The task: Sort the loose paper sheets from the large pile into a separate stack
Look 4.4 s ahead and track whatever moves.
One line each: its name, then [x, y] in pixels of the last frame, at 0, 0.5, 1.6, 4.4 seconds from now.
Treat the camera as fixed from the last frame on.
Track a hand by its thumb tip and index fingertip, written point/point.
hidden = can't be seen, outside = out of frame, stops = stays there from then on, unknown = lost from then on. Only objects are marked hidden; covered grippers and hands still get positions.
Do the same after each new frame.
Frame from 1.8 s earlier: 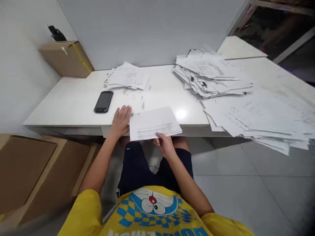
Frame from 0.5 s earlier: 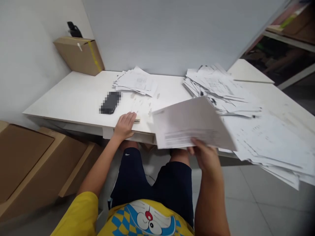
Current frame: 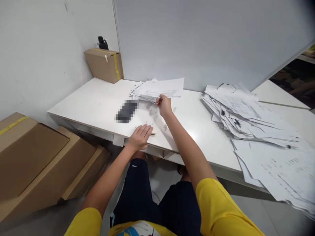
white sheets with printed text lines: [160, 88] [153, 88] stops
white sheets with handwriting: hidden hidden [310, 168] [182, 149]
cream stapler: [148, 134] [147, 131] [152, 125] [145, 124]
left hand: [146, 141]/[153, 128] [146, 138]/[151, 125] [150, 134]/[156, 120] unknown
right hand: [158, 92]/[160, 97] [154, 106]/[153, 107] [302, 183]/outside [199, 166]/[199, 149]

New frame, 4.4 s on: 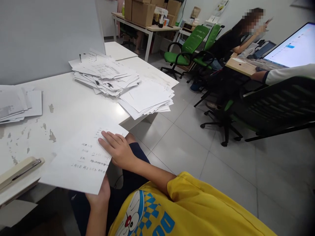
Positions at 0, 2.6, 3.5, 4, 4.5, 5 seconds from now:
white sheets with handwriting: [84, 157] [59, 126] [75, 136] [79, 152] [78, 156] [77, 160]
cream stapler: [17, 175] [17, 175] [17, 175] [25, 181] [31, 174] [34, 171]
right hand: [109, 152]/[98, 141] [95, 114]/[95, 109] [98, 121]/[96, 117] [106, 139]/[104, 134] [105, 140]/[102, 135] [103, 141]/[100, 136]

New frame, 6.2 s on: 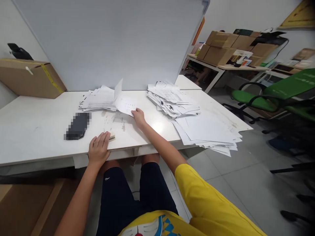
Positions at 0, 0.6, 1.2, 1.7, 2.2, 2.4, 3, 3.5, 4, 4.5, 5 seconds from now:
white sheets with handwriting: [124, 102] [110, 103] stops
printed forms with oval stamp: hidden hidden hidden hidden [178, 92] [177, 91] [172, 96] [175, 97] [168, 104] [146, 153] [144, 154]
cream stapler: [107, 138] [107, 138] [106, 136] [107, 133] [109, 132] [110, 132] [109, 135] [107, 135] [105, 140] stops
right hand: [131, 111]/[131, 110] [141, 95]/[141, 90] [175, 101]/[176, 103] unknown

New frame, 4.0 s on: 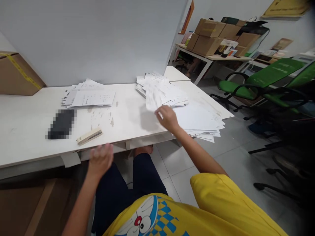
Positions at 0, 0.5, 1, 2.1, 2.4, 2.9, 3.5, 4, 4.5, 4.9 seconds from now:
printed forms with oval stamp: [155, 97] [135, 147] [134, 148] [136, 157] [137, 155] [128, 138] [128, 136] [127, 139] stops
left hand: [114, 153]/[111, 143] [126, 158]/[127, 154] [118, 153]/[119, 150] [119, 164]/[120, 162] [117, 157]/[120, 156] [85, 160]/[84, 152] [101, 152]/[99, 133] [99, 143]/[97, 132] stops
right hand: [157, 112]/[155, 115] [149, 150]/[146, 145] [147, 145]/[147, 142] [161, 152]/[152, 149] [140, 167]/[144, 174] [130, 149]/[134, 158] [129, 146]/[134, 154] [129, 148]/[134, 157] stops

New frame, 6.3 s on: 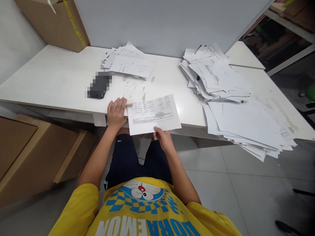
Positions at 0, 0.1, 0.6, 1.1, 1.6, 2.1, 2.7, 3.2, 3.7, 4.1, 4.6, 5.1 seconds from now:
printed forms with oval stamp: [154, 115] [153, 115] [153, 116] [152, 115] [152, 115] [152, 116] [152, 116] [152, 115] [152, 115] [152, 115] [152, 116] [158, 65]
right hand: [154, 127]/[155, 134] [154, 127]/[155, 133] [154, 127]/[156, 134] [154, 127]/[155, 134] [154, 127]/[155, 135] [154, 127]/[155, 135] [154, 127]/[155, 135] [154, 127]/[155, 136] [154, 127]/[155, 136] [153, 127]/[155, 135] [154, 127]/[155, 135] [155, 79]/[156, 85]

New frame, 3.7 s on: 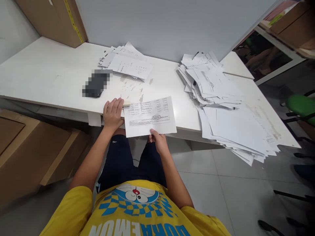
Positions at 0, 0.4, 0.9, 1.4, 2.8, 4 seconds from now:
printed forms with oval stamp: [150, 117] [149, 117] [149, 118] [158, 68] [130, 62] [130, 62]
white sheet with faint print: hidden hidden hidden hidden [212, 78] [159, 111]
left hand: [123, 111]/[123, 100] [123, 111]/[123, 100] [123, 112]/[123, 100] [120, 114]/[122, 100] [118, 112]/[119, 98] [156, 129]/[163, 119]
right hand: [150, 129]/[151, 138] [150, 129]/[151, 137] [150, 129]/[151, 137] [153, 81]/[155, 88] [201, 86]/[206, 85] [195, 96]/[197, 90]

